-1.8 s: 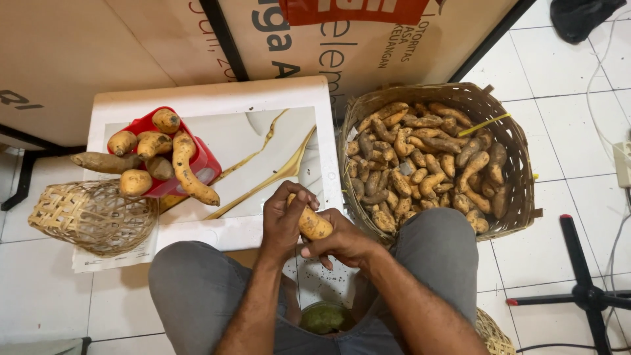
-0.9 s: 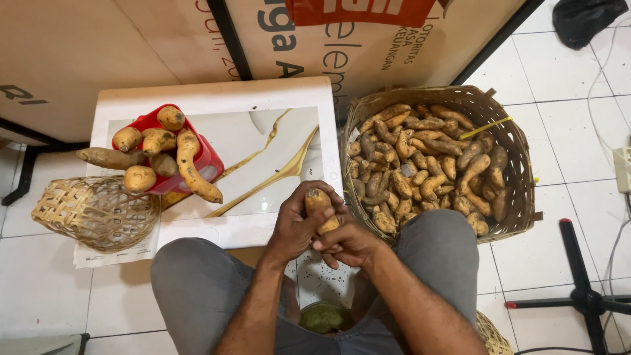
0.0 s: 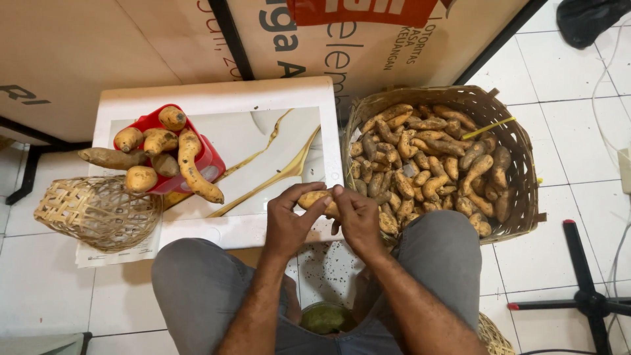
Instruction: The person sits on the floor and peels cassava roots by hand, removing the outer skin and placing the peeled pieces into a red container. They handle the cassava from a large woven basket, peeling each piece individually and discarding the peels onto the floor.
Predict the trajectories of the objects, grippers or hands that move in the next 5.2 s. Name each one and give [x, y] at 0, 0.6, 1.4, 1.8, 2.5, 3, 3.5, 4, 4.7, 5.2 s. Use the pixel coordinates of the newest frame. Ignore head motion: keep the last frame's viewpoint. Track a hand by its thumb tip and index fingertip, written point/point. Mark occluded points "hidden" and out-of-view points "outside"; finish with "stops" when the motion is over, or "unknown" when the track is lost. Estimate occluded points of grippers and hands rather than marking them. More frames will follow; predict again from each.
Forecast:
small orange-brown root tuber: [319, 203] [332, 228] [318, 212] [326, 212] [329, 220] [322, 218] [331, 216] [337, 213] [330, 211] [325, 212]
left hand: [330, 201]/[323, 184] [329, 202]/[347, 226] [302, 191]/[326, 207] [333, 204]/[337, 202] [330, 201]/[340, 213] [313, 191]/[331, 211] [315, 193]/[340, 219] [324, 200]/[346, 216] [313, 202]/[332, 216] [306, 185]/[336, 201]
right hand: [341, 191]/[329, 200] [345, 188]/[327, 201] [331, 192]/[319, 184] [341, 178]/[330, 185] [338, 179]/[321, 188] [311, 202]/[316, 185] [343, 183]/[328, 185] [332, 191]/[331, 189] [315, 204]/[323, 186] [314, 216]/[318, 169]

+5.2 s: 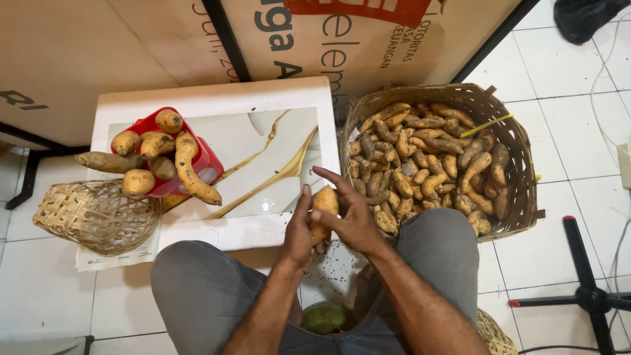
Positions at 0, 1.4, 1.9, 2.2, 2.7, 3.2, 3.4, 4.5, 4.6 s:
small orange-brown root tuber: [322, 213] [332, 213] [332, 219] [334, 218] [335, 212] [329, 216] [333, 216] [336, 225] [337, 224]
left hand: [303, 185]/[334, 201] [350, 215]/[343, 215] [319, 202]/[347, 211] [321, 203]/[341, 213] [344, 211]/[345, 210] [311, 202]/[337, 213] [317, 205]/[337, 219] [328, 204]/[343, 216] [329, 203]/[344, 218]
right hand: [312, 217]/[315, 170] [341, 181]/[333, 196] [332, 184]/[327, 189] [339, 181]/[327, 187] [349, 176]/[332, 193] [325, 190]/[324, 186] [344, 178]/[327, 188] [334, 187]/[331, 185] [337, 185]/[330, 184]

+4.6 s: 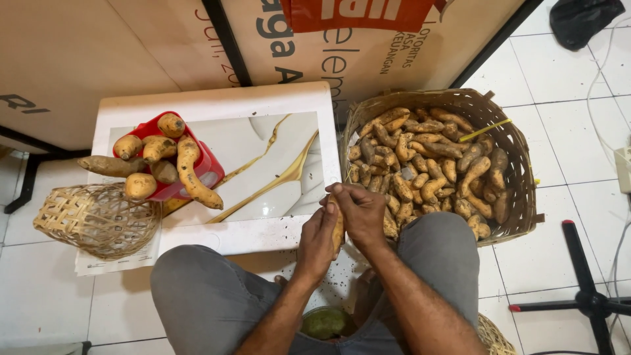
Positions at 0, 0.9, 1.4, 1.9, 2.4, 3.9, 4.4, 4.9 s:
small orange-brown root tuber: [337, 226] [323, 212] [335, 211] [337, 214] [328, 224] [315, 218] [332, 220] [331, 223]
left hand: [329, 206]/[344, 220] [307, 200]/[328, 224] [339, 205]/[344, 221] [334, 206]/[350, 226] [309, 202]/[339, 215] [295, 196]/[320, 205] [324, 203]/[337, 213] [320, 198]/[338, 216]
right hand: [337, 187]/[330, 187] [318, 198]/[317, 178] [344, 177]/[332, 191] [338, 180]/[328, 191] [328, 191]/[325, 190] [305, 221]/[309, 187] [343, 180]/[323, 188] [335, 180]/[323, 184]

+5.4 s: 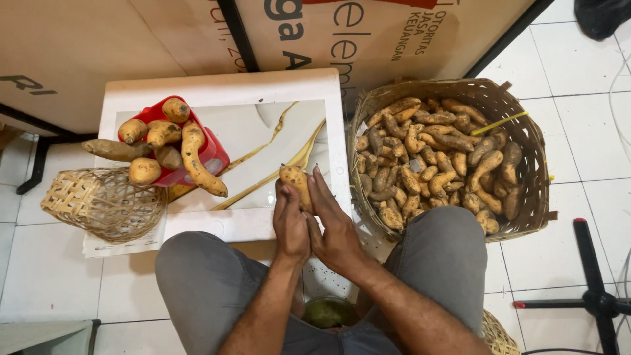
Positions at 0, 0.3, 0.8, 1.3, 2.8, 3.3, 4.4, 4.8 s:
small orange-brown root tuber: [297, 189] [304, 188] [339, 189] [345, 197] [327, 198] [337, 200] [337, 205] [335, 212]
left hand: [284, 189]/[297, 175] [302, 181]/[289, 163] [331, 198]/[339, 187] [343, 211]/[342, 184] [309, 194]/[329, 185] [328, 193]/[347, 200] [330, 192]/[347, 215] [316, 189]/[344, 204]
right hand: [311, 213]/[310, 176] [327, 204]/[334, 186] [331, 192]/[341, 160] [352, 171]/[344, 164] [321, 201]/[319, 164] [345, 176]/[328, 169] [348, 167]/[326, 181] [338, 180]/[332, 179]

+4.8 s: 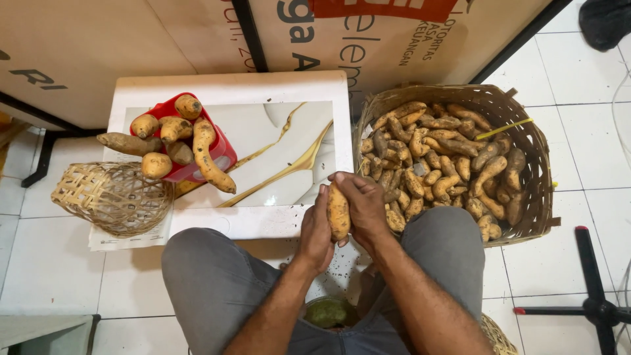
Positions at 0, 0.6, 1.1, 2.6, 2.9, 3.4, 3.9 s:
small orange-brown root tuber: [338, 211] [327, 209] [328, 209] [319, 203] [338, 217] [334, 210] [337, 204]
left hand: [320, 188]/[347, 203] [306, 183]/[335, 201] [312, 186]/[332, 198] [300, 178]/[328, 188] [325, 192]/[349, 211] [316, 191]/[338, 221] [337, 200]/[346, 211]
right hand: [342, 180]/[336, 179] [328, 184]/[329, 169] [324, 186]/[327, 172] [311, 205]/[315, 167] [338, 178]/[335, 179] [325, 187]/[317, 182] [349, 174]/[321, 183]

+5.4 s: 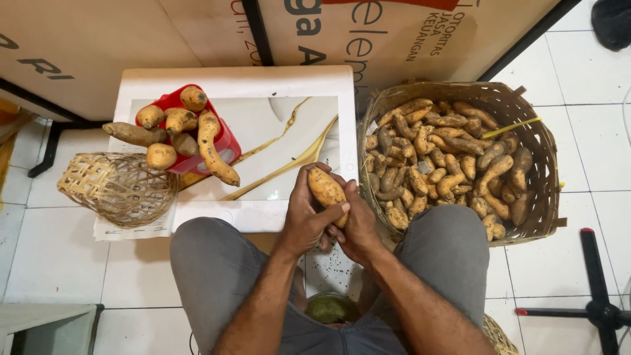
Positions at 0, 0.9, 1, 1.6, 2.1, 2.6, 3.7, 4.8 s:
small orange-brown root tuber: [327, 196] [327, 198] [325, 198] [324, 194] [324, 195] [322, 195] [339, 183] [332, 179]
left hand: [349, 209]/[328, 169] [312, 178]/[326, 157] [299, 174]/[326, 158] [326, 209]/[319, 156] [326, 208]/[319, 160] [326, 211]/[322, 163] [337, 200]/[323, 181] [327, 188]/[330, 159]
right hand: [355, 179]/[320, 181] [344, 183]/[319, 186] [338, 187]/[318, 184] [348, 176]/[317, 183] [348, 174]/[318, 179] [344, 176]/[319, 179] [360, 179]/[359, 160] [345, 184]/[346, 173]

